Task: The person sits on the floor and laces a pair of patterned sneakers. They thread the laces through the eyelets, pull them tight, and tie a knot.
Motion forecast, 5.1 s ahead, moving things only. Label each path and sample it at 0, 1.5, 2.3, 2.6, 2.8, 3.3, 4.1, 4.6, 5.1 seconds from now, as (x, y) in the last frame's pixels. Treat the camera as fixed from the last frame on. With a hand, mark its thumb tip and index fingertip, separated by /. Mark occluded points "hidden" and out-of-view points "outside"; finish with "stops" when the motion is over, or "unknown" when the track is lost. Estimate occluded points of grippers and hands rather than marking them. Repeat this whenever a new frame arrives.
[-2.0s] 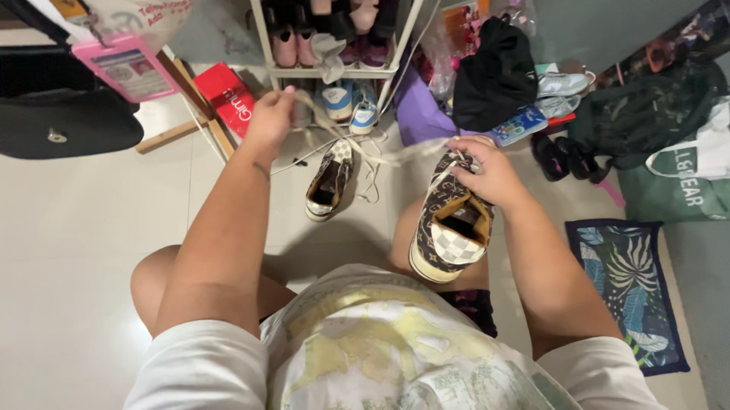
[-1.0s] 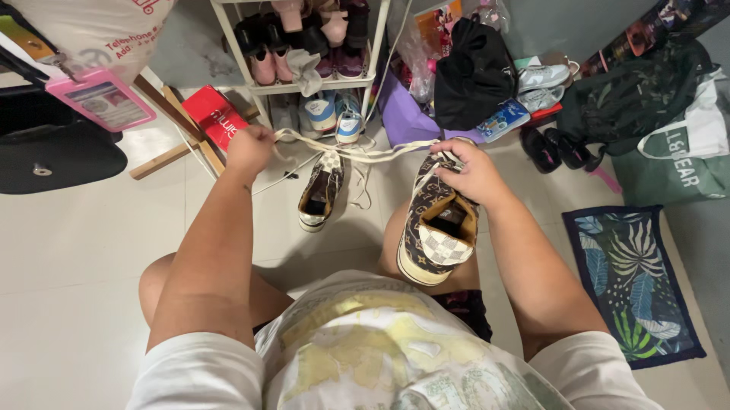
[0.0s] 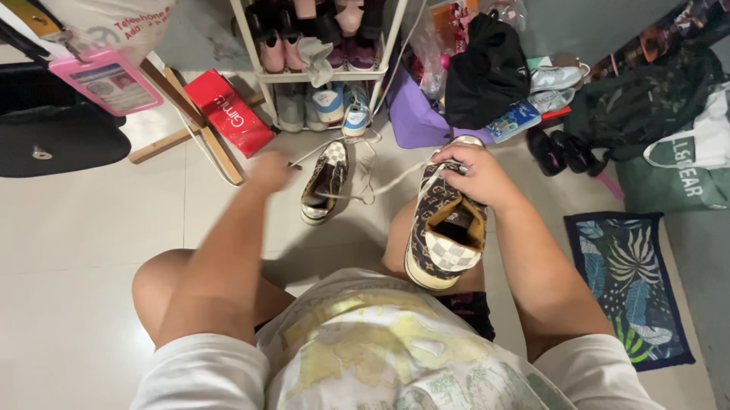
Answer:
brown patterned sneaker: (449, 216) (435, 217) (428, 212) (416, 205) (434, 203) (451, 213) (457, 209) stops
cream shoelace: (382, 189) (421, 164) (386, 156) (381, 175) (408, 171) (400, 175) (404, 151) (389, 128) (382, 133)
left hand: (301, 170)/(293, 153) (416, 152)/(408, 165) (378, 134)/(369, 153) (380, 168)/(387, 179) (398, 177)/(409, 187) (395, 161)/(388, 171) (376, 144)/(368, 161) (320, 125)/(312, 140) (300, 131)/(307, 144)
right hand: (443, 174)/(435, 161) (425, 178)/(427, 162) (395, 180)/(422, 150) (384, 196)/(393, 173) (407, 189)/(402, 171) (422, 210)/(403, 162) (433, 152)/(435, 162) (462, 123)/(460, 139) (459, 126)/(459, 142)

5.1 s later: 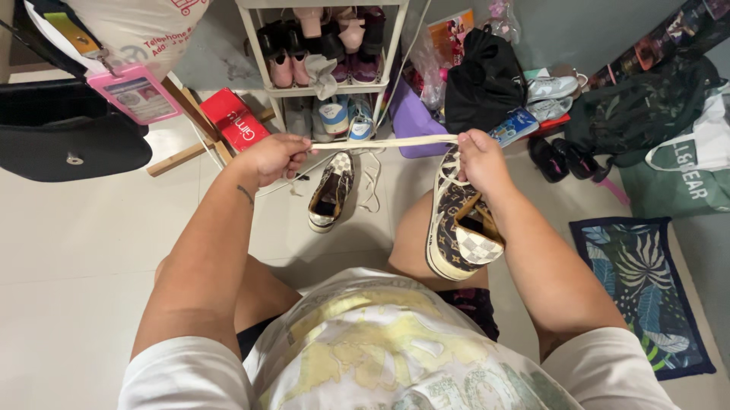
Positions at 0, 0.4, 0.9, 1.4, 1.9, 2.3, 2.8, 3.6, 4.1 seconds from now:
cream shoelace: (386, 142) (386, 147) (370, 153) (362, 163) (355, 170) (358, 168) (410, 171) (454, 149) (448, 151)
left hand: (308, 142)/(314, 154) (310, 149)/(313, 156) (291, 147)/(294, 148) (217, 162)/(224, 162) (223, 172)/(228, 178) (249, 178)/(253, 182) (337, 146)/(340, 150) (452, 139)/(447, 138) (413, 146)/(413, 141)
right hand: (459, 135)/(459, 149) (460, 135)/(460, 151) (442, 153)/(453, 152) (474, 151)/(467, 137) (448, 171)/(446, 162) (458, 143)/(461, 141) (448, 148)/(449, 143) (454, 143)/(452, 146) (457, 144)/(449, 132)

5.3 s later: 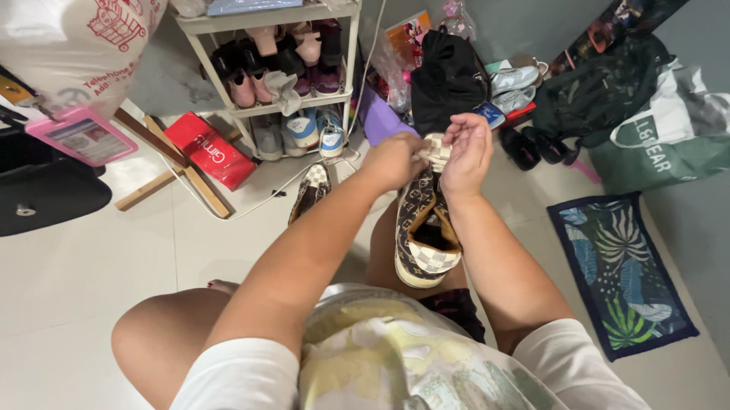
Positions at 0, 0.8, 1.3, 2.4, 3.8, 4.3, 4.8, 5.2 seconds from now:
brown patterned sneaker: (427, 214) (426, 217) (429, 216) (424, 218) (438, 213) (438, 215) (447, 217) (452, 220)
cream shoelace: (422, 156) (412, 149) (411, 147) (420, 133) (368, 176) (373, 157) (373, 167) (383, 159)
left hand: (423, 166)/(425, 147) (404, 139)/(400, 139) (411, 134)/(407, 132) (416, 98)/(415, 95) (300, 197)/(297, 203) (334, 142)/(340, 149) (361, 119)/(371, 126) (365, 147)/(378, 136)
right hand: (482, 127)/(459, 120) (423, 143)/(418, 137) (402, 202)/(430, 156) (400, 206)/(427, 158) (415, 203)/(448, 150) (400, 193)/(425, 174) (405, 217)/(399, 196) (410, 203)/(409, 175)

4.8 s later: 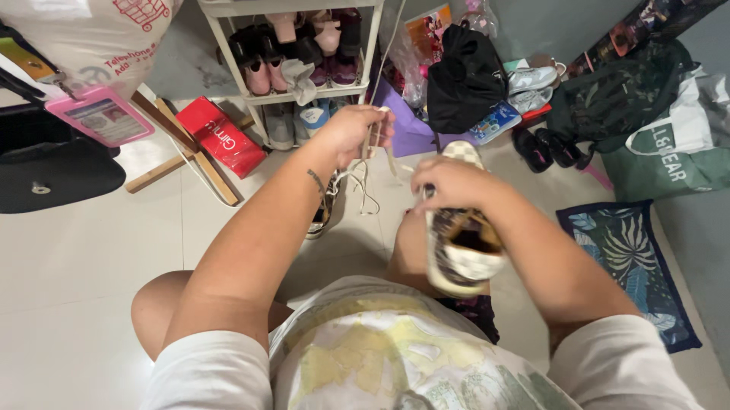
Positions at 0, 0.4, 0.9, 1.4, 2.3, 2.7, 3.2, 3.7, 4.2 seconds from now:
cream shoelace: (391, 163) (402, 156) (409, 169) (412, 172) (358, 171) (357, 172) (358, 167) (343, 167) (386, 203)
left hand: (383, 114)/(392, 123) (384, 143)/(398, 133) (400, 180)/(409, 173) (397, 179)/(402, 171) (262, 167)/(267, 164) (254, 170)/(258, 168) (245, 149)/(240, 151) (220, 138)/(223, 140) (318, 195)/(311, 188)
right hand: (419, 215)/(415, 194) (426, 201)/(427, 174) (418, 175)/(413, 153) (425, 173)/(415, 161) (444, 174)/(443, 158) (447, 174)/(445, 160) (439, 217)/(481, 147) (445, 231)/(467, 145) (439, 233)/(467, 146)

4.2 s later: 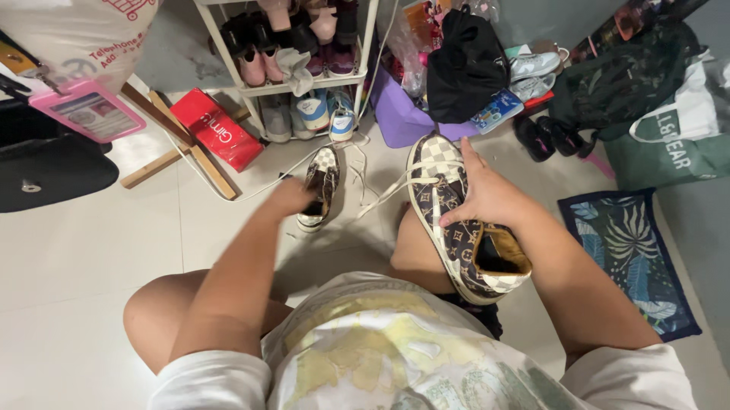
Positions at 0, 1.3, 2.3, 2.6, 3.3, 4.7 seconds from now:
brown patterned sneaker: (462, 219) (449, 229) (468, 219) (460, 218) (449, 213) (436, 212)
cream shoelace: (386, 196) (447, 143) (374, 174) (378, 130) (501, 103) (473, 172)
left hand: (317, 189)/(310, 182) (448, 101)/(444, 97) (317, 176)/(321, 178) (311, 79)/(310, 92) (532, 30)/(531, 42) (434, 227)/(416, 166)
right hand: (441, 226)/(468, 136) (431, 234)/(431, 166) (446, 219)/(463, 140) (437, 205)/(462, 132) (429, 195)/(447, 135) (510, 137)/(505, 147)

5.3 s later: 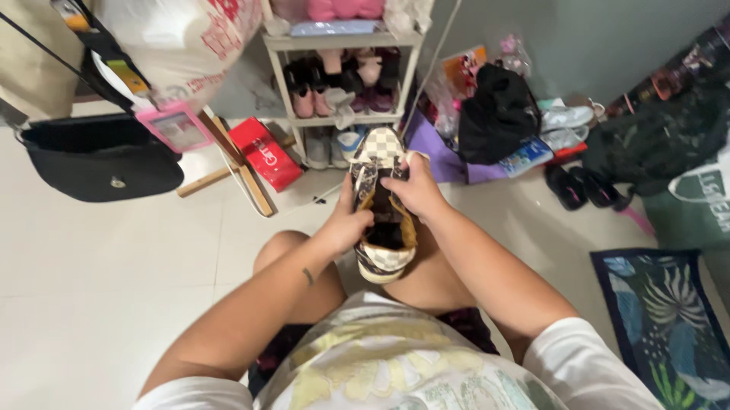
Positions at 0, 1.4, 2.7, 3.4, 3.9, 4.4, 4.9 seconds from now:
brown patterned sneaker: (382, 205) (364, 236) stops
cream shoelace: (388, 165) (364, 198) (408, 158) (309, 147) (236, 128) (351, 185) (340, 182)
left hand: (370, 217)/(349, 171) (355, 249)/(330, 211) (302, 148)/(306, 158) (296, 75)/(309, 66) (206, 86)/(204, 66) (342, 192)/(348, 182) (326, 167)/(323, 170)
right hand: (385, 182)/(405, 167) (367, 211)/(383, 199) (459, 90)/(447, 92) (371, 163)/(386, 138) (347, 203)/(349, 188) stops

